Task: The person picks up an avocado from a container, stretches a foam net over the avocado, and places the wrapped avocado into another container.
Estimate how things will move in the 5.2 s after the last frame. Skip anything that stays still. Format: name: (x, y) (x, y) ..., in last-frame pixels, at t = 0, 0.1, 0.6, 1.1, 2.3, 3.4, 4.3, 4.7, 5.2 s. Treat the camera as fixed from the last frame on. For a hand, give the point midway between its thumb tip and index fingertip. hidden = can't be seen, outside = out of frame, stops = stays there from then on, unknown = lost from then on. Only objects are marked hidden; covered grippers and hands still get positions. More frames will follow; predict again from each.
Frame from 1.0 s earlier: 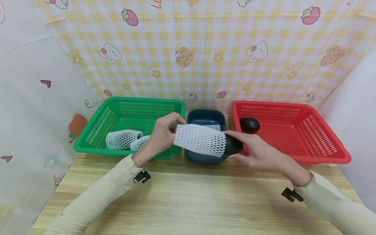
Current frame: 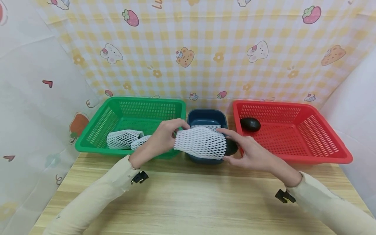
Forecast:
dark avocado: (225, 145) (225, 145) (225, 145) (223, 146) (217, 144) (209, 144) stops
white foam net: (200, 142) (200, 142) (205, 144) stops
left hand: (187, 136) (186, 136) (199, 138) (207, 146) (206, 144) (207, 146) (208, 148) (206, 146) (211, 147)
right hand: (220, 146) (220, 147) (220, 147) (220, 146) (221, 147) (216, 146) (211, 147) (221, 139) (205, 141)

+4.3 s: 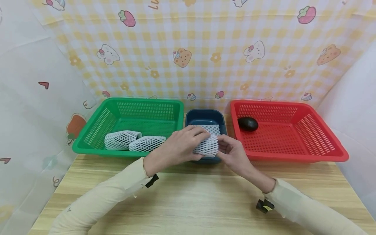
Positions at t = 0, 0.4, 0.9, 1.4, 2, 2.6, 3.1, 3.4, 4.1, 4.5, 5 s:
dark avocado: (206, 145) (204, 144) (205, 145) (201, 141) (201, 141) (201, 141) (198, 143) (195, 142) (169, 130) (152, 121) (149, 116)
white foam net: (204, 145) (203, 144) (205, 145) (201, 141) (200, 141) (200, 141) (199, 143) (197, 142) (171, 130) (155, 121) (152, 116)
left hand: (205, 148) (204, 146) (209, 147) (197, 139) (183, 140) (171, 145) (197, 145) (194, 144) (167, 131) (151, 122) (148, 116)
right hand: (209, 147) (219, 139) (203, 141) (205, 139) (207, 140) (208, 140) (204, 140) (207, 142) (237, 143) (242, 150) (243, 155)

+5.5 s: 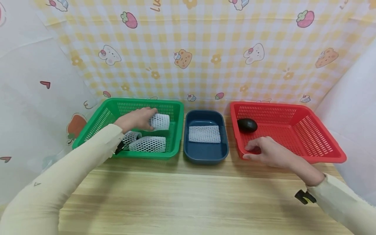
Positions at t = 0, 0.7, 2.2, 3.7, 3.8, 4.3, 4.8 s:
dark avocado: (156, 121) (156, 129) stops
white foam net: (158, 121) (159, 129) stops
left hand: (154, 121) (158, 127) (193, 162) stops
right hand: (243, 158) (242, 158) (243, 156) (255, 125) (253, 124) (243, 124) (245, 124)

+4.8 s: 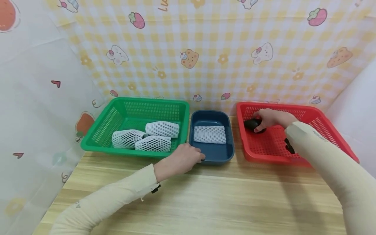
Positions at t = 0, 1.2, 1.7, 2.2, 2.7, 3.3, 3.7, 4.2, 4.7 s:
dark avocado: (254, 125) (249, 131) (238, 149) (227, 170) (224, 180) stops
left hand: (199, 161) (199, 161) (199, 161) (199, 161) (199, 162) (199, 162) (202, 162) (208, 154) (220, 132)
right hand: (251, 125) (247, 135) (235, 154) (225, 173) (223, 181) stops

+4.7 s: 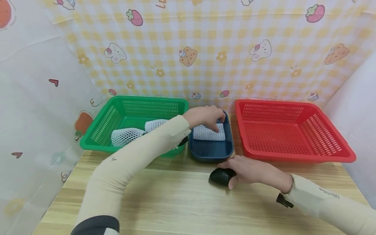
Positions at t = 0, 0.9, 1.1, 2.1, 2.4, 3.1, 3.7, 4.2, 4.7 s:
white foam net: (209, 133) (216, 133) (218, 134) (211, 147) (210, 141) (204, 135) (200, 145) (203, 140) (215, 135)
left hand: (219, 129) (213, 129) (215, 128) (212, 133) (210, 128) (201, 130) (199, 137) (202, 131) (203, 128)
right hand: (221, 179) (221, 178) (221, 178) (221, 178) (221, 178) (221, 178) (227, 172) (224, 152) (230, 143)

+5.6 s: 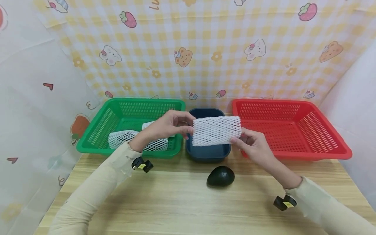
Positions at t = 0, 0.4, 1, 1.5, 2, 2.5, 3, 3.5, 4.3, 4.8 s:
dark avocado: (221, 176) (221, 176) (221, 176) (221, 176) (221, 176) (221, 176) (221, 176) (220, 177) (225, 171) (237, 156)
white foam net: (216, 131) (216, 133) (209, 134) (209, 133) (208, 143) (206, 135) (205, 138) (203, 140) (199, 140) (199, 140)
left hand: (192, 129) (193, 131) (200, 129) (187, 119) (192, 121) (193, 125) (191, 128) (191, 131) (187, 132) (186, 132)
right hand: (229, 136) (227, 138) (222, 139) (227, 150) (225, 171) (228, 151) (221, 182) (219, 180) (226, 175) (237, 160)

